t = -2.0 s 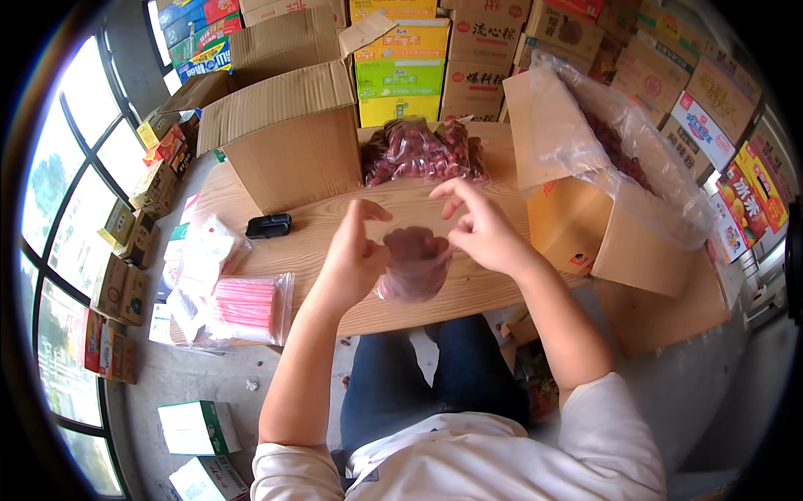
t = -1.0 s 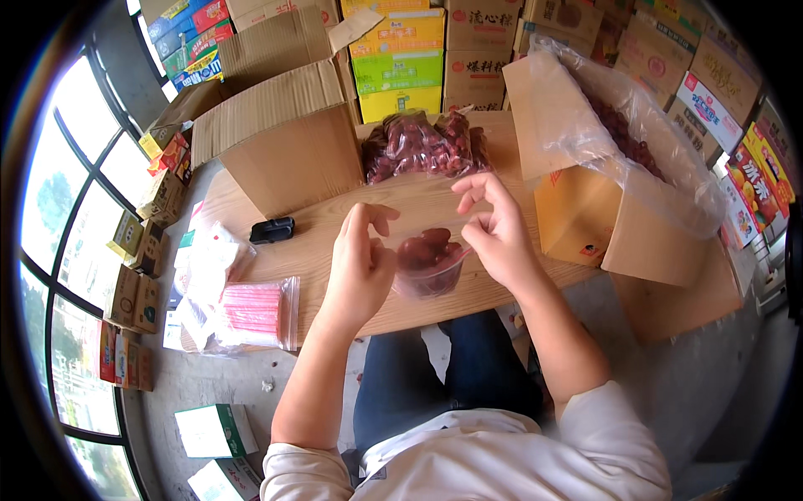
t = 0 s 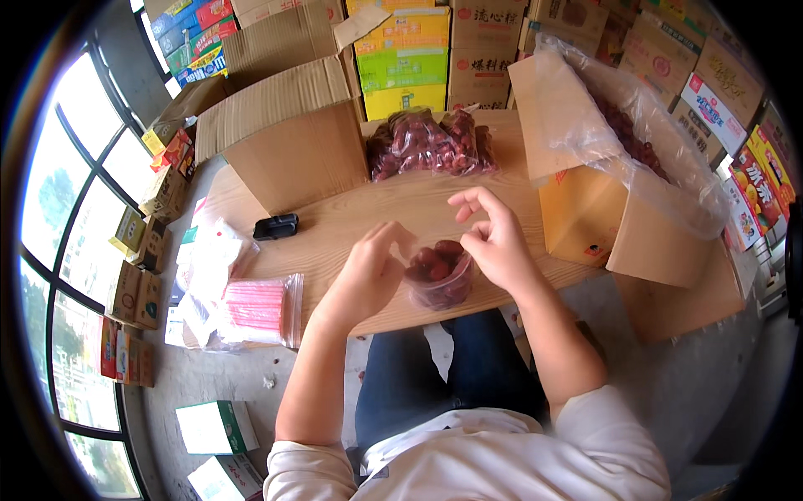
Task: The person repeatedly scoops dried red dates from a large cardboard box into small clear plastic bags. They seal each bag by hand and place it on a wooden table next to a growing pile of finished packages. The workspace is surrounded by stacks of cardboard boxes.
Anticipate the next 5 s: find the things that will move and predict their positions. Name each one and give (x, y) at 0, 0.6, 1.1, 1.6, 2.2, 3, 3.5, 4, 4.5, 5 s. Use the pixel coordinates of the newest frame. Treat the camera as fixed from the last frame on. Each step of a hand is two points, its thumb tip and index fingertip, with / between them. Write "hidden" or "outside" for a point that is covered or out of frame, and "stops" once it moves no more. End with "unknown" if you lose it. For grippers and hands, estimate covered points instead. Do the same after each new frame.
left hand: (389, 260)/(408, 238) (444, 282)/(435, 255) (442, 286)/(436, 262) (448, 283)/(449, 254) (455, 279)/(460, 262) (456, 268)/(457, 261) (448, 266)/(448, 261) (447, 268)/(446, 262) (437, 269)/(434, 268) (448, 310)/(407, 241)
right hand: (468, 236)/(456, 203) (472, 257)/(472, 232) (468, 257)/(472, 253) (478, 264)/(483, 256) (480, 263)/(484, 259) (476, 258)/(479, 255) (467, 263)/(470, 256) (462, 263)/(466, 260) (455, 269)/(460, 264) (456, 268)/(461, 265)

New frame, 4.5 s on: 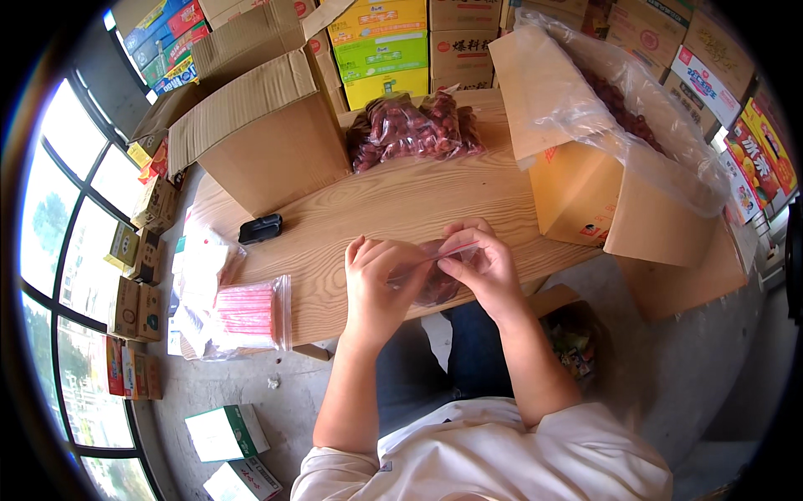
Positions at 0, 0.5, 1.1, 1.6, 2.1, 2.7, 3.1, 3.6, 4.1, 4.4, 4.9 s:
left hand: (423, 263)/(419, 262) (437, 306)/(389, 236) (442, 298)/(418, 244) (440, 293)/(417, 238) (438, 288)/(419, 241) (420, 276)/(414, 252) (431, 271)/(424, 252) (432, 261)/(427, 258) (394, 278)/(382, 261) (375, 273)/(367, 267) (373, 276)/(369, 270)
right hand: (443, 261)/(447, 255) (443, 260)/(449, 256) (443, 293)/(440, 244) (439, 297)/(438, 231) (443, 278)/(439, 237) (455, 251)/(453, 247) (453, 254)/(454, 250) (452, 258)/(450, 252) (453, 254)/(453, 250) (458, 251)/(458, 247) (459, 251)/(458, 249)

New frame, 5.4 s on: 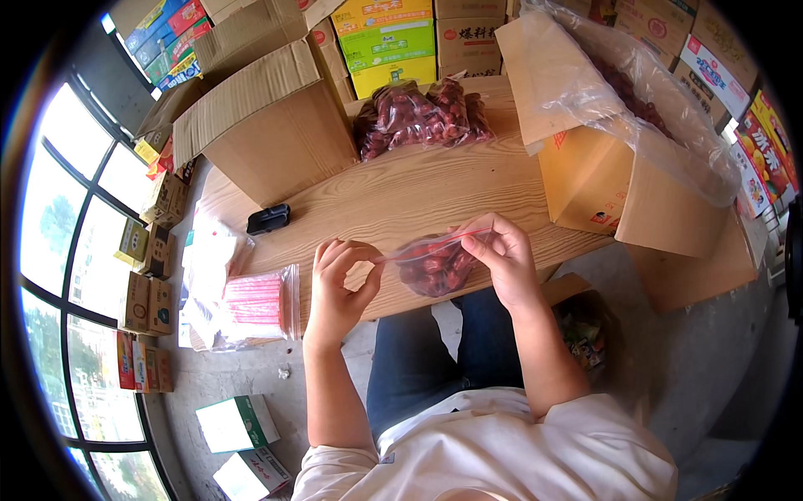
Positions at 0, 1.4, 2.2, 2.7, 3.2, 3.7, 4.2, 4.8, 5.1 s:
left hand: (379, 266)/(375, 262) (380, 274)/(376, 269) (386, 270)/(381, 267) (387, 272)/(379, 269) (391, 273)/(385, 266) (393, 269)/(386, 265) (401, 269)/(391, 265) (400, 268)/(393, 266) (405, 265)/(397, 260)

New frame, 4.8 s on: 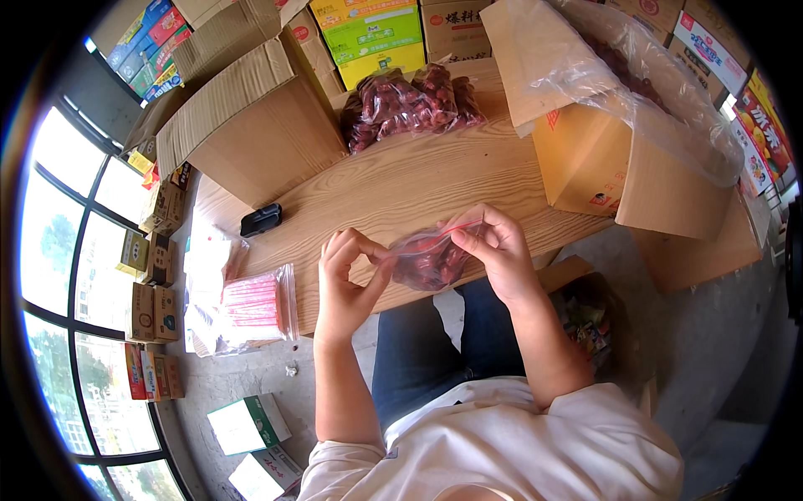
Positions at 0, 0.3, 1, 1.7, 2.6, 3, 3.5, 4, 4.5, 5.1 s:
left hand: (392, 262)/(384, 261) (396, 260)/(387, 255) (401, 263)/(394, 254) (401, 253)/(393, 250) (405, 256)/(398, 254) (409, 254)/(403, 251) (407, 252)/(404, 247) (407, 256)/(405, 251) (411, 253)/(412, 248) (421, 251)/(418, 248)
right hand: (457, 231)/(455, 232) (457, 232)/(457, 232) (459, 233)/(461, 233) (440, 250)/(449, 214) (439, 246)/(447, 240) (444, 251)/(450, 238) (436, 246)/(444, 237) (434, 244)/(445, 242) (447, 244)/(455, 238) (454, 246)/(460, 240)

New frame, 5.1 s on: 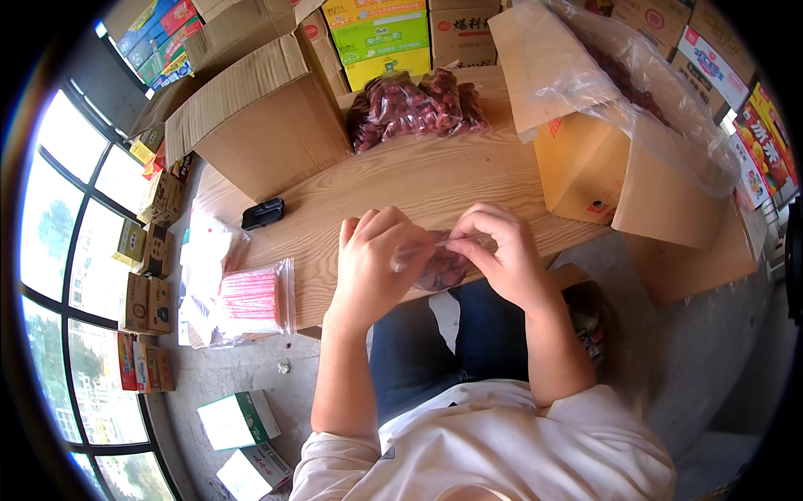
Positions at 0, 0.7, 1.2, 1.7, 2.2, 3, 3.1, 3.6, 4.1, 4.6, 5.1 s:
clear zip bag filled with red dates: (438, 262) (445, 259) (451, 259) (449, 261) (434, 258) (432, 248) (432, 247) (434, 246) (434, 247) (391, 168) (379, 154)
left hand: (423, 248)/(420, 245) (431, 244)/(427, 241) (443, 243)/(437, 244) (453, 244)/(449, 243) (412, 270)/(376, 216) (437, 266)/(421, 233) (437, 264)/(421, 230) (437, 273)/(419, 233) (436, 267)/(416, 225) (358, 245)/(348, 218) (339, 248)/(337, 229)
right hand: (455, 244)/(461, 239) (468, 236)/(474, 234) (476, 239)/(482, 237) (475, 239)/(480, 233) (438, 266)/(435, 233) (445, 243)/(450, 202) (445, 251)/(451, 200) (443, 265)/(447, 211) (435, 288)/(446, 213) (401, 174)/(413, 137) (405, 163)/(392, 151)

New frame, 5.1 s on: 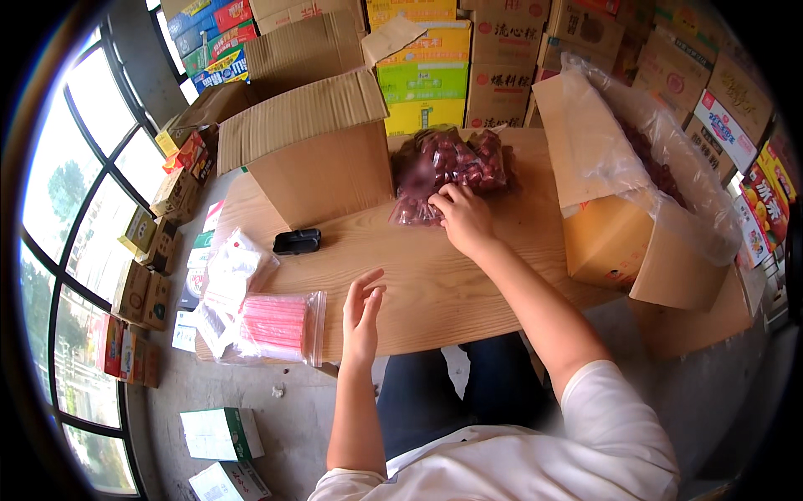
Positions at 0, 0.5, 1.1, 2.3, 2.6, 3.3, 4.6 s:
empty clear zip bag: hidden hidden (354, 79) (483, 188) (491, 262) (498, 334) (476, 337)
left hand: (380, 290)/(379, 272) (251, 149)/(244, 131) (341, 92)/(341, 95) (344, 189)/(420, 237) (382, 289)/(428, 282) (481, 345)/(464, 290) (436, 337)/(435, 334)
right hand: (446, 217)/(436, 204) (470, 250)/(475, 233) (527, 289)/(537, 272) (567, 276)/(531, 214) (550, 268)/(552, 265) (524, 320)/(530, 317) (663, 256)/(681, 232)

